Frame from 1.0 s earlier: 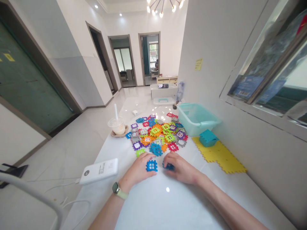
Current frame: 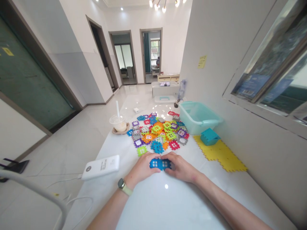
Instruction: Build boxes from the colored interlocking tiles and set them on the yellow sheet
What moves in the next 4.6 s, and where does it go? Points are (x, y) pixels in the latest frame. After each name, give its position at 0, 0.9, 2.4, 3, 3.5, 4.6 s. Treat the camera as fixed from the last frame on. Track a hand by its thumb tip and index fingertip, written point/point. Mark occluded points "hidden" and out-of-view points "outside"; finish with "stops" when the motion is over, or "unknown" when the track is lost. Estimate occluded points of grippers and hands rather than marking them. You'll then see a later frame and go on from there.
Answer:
blue tile box assembly: (159, 164) (159, 167) (165, 183) (160, 176) (160, 174) (165, 178)
blue interlocking tile: (166, 164) (163, 170) hidden hidden hidden hidden
blue interlocking tile: (157, 147) (162, 152) (164, 193) (161, 184) (162, 182) hidden
blue interlocking tile: hidden (157, 147) (157, 147) (170, 156) (170, 166) (161, 163)
left hand: (160, 171)/(161, 157) (154, 171)/(164, 164) (164, 188)/(167, 169) (161, 183)/(164, 165) (162, 178)/(163, 164) (165, 185)/(167, 168)
right hand: (168, 170)/(160, 159) (165, 158)/(161, 155) (167, 158)/(160, 154) (172, 162)/(167, 155) (170, 172)/(167, 167) (154, 141)/(152, 144)

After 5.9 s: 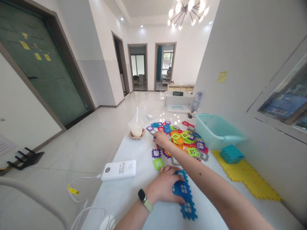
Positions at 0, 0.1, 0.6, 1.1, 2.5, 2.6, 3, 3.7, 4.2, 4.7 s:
blue tile box assembly: (185, 194) (185, 195) (186, 194) (183, 193) (184, 193) (185, 193) (190, 201) (194, 208) (188, 189) (180, 192)
blue interlocking tile: (155, 137) (155, 136) (157, 134) (168, 130) (197, 190) (198, 189) hidden hidden hidden hidden
red window tile: (197, 160) (197, 160) (197, 160) (197, 160) (197, 160) (197, 160) (197, 160) (199, 164) (200, 166) (201, 165)
left hand: (187, 209)/(187, 183) (187, 209)/(187, 183) (189, 209)/(188, 183) (184, 208)/(186, 179) (189, 214)/(181, 178) (189, 214)/(182, 179) (183, 198)/(180, 171) outside/(197, 193) (177, 193)/(184, 178) (167, 177)/(181, 174)
right hand: (154, 140)/(155, 137) (154, 140)/(154, 137) (155, 139)/(155, 135) (168, 132)/(168, 131) (193, 195)/(189, 184) (192, 198)/(185, 180) (191, 184)/(186, 171) (189, 167)/(185, 157) (195, 170)/(189, 166) (197, 170)/(190, 164)

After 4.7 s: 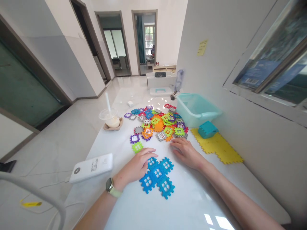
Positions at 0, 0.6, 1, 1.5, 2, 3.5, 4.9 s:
blue tile box assembly: (157, 174) (157, 172) (156, 174) (157, 167) (157, 165) (157, 168) (160, 166)
left hand: (145, 163)/(159, 158) (152, 164)/(159, 154) (153, 161)/(156, 149) (157, 169)/(158, 152) (161, 168)/(157, 149) (160, 167)/(162, 161) (164, 173)/(164, 152)
right hand: (175, 150)/(169, 146) (172, 173)/(164, 160) (172, 178)/(168, 163) (170, 167)/(165, 156) (163, 158)/(161, 151) (164, 167)/(159, 151) (166, 168)/(162, 170)

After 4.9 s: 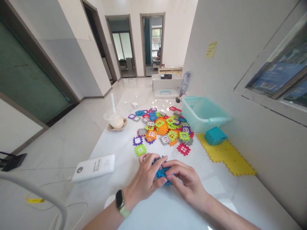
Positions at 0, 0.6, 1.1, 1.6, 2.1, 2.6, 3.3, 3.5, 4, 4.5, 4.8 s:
blue tile box assembly: (163, 174) (163, 173) (157, 166) (160, 167) (154, 159) (157, 161) (158, 167) (157, 168) (157, 172) (157, 169) (158, 164)
left hand: (167, 182)/(168, 158) (167, 180)/(169, 159) (148, 154)/(157, 150) (160, 168)/(163, 158) (149, 152)/(152, 144) (162, 176)/(153, 146) (159, 181)/(157, 158) (160, 183)/(157, 165) (159, 187)/(158, 170) (154, 161)/(157, 160) (155, 161)/(158, 155)
right hand: (169, 176)/(165, 178) (169, 176)/(169, 160) (167, 176)/(164, 174) (167, 169)/(168, 174) (166, 181)/(164, 164) (166, 170)/(166, 174) (162, 178)/(168, 189) (162, 182)/(167, 192) (165, 189)/(166, 188) (166, 171)/(171, 180) (169, 170)/(169, 156)

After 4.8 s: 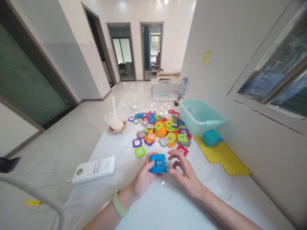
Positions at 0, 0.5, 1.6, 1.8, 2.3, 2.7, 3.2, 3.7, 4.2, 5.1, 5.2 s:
blue tile box assembly: (158, 164) (164, 164) (163, 171) (163, 174) (163, 168) (164, 168) (163, 165) (162, 169) (164, 173) (172, 176) (172, 177)
bunch of blue tiles: hidden hidden hidden hidden hidden hidden hidden hidden (149, 117) (142, 107) (136, 111)
left hand: (154, 160)/(157, 155) (167, 176)/(163, 156) (169, 190)/(161, 161) (171, 190)/(164, 164) (162, 186)/(158, 161) (165, 181)/(161, 158) (160, 173)/(158, 157) (164, 182)/(160, 161) (168, 191)/(169, 164) (172, 181)/(172, 168) (172, 182)/(172, 168)
right hand: (168, 169)/(168, 156) (167, 176)/(166, 154) (169, 187)/(166, 159) (169, 189)/(165, 164) (168, 192)/(167, 156) (168, 178)/(166, 158) (166, 182)/(167, 155) (165, 185)/(166, 164) (168, 157)/(166, 158) (142, 112)/(143, 108) (138, 113)/(139, 110)

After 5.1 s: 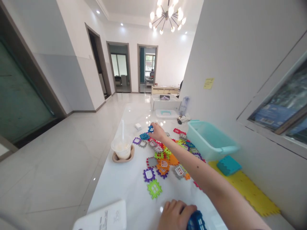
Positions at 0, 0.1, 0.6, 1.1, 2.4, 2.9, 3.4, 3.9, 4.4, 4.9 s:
blue tile box assembly: (196, 222) (195, 223) (197, 218) (198, 217) (188, 220) (173, 201) (177, 212) (176, 210) (176, 215) (175, 206)
bunch of blue tiles: (150, 129) (144, 133) (141, 138) (149, 132) (186, 140) (207, 228) outside stops
left hand: (197, 229)/(193, 209) outside/(193, 209) (193, 225)/(195, 210) (195, 226)/(195, 210) outside/(192, 207) (172, 209)/(174, 187) (175, 222)/(181, 204) outside/(173, 213) outside/(173, 215) (181, 227)/(176, 206)
right hand: (149, 134)/(149, 129) (144, 135)/(144, 131) (141, 139)/(140, 137) (146, 130)/(146, 129) (184, 143)/(185, 139) (209, 229)/(202, 229) (195, 220)/(181, 206) (184, 214)/(180, 218) (186, 224)/(182, 225) (176, 201)/(179, 207)

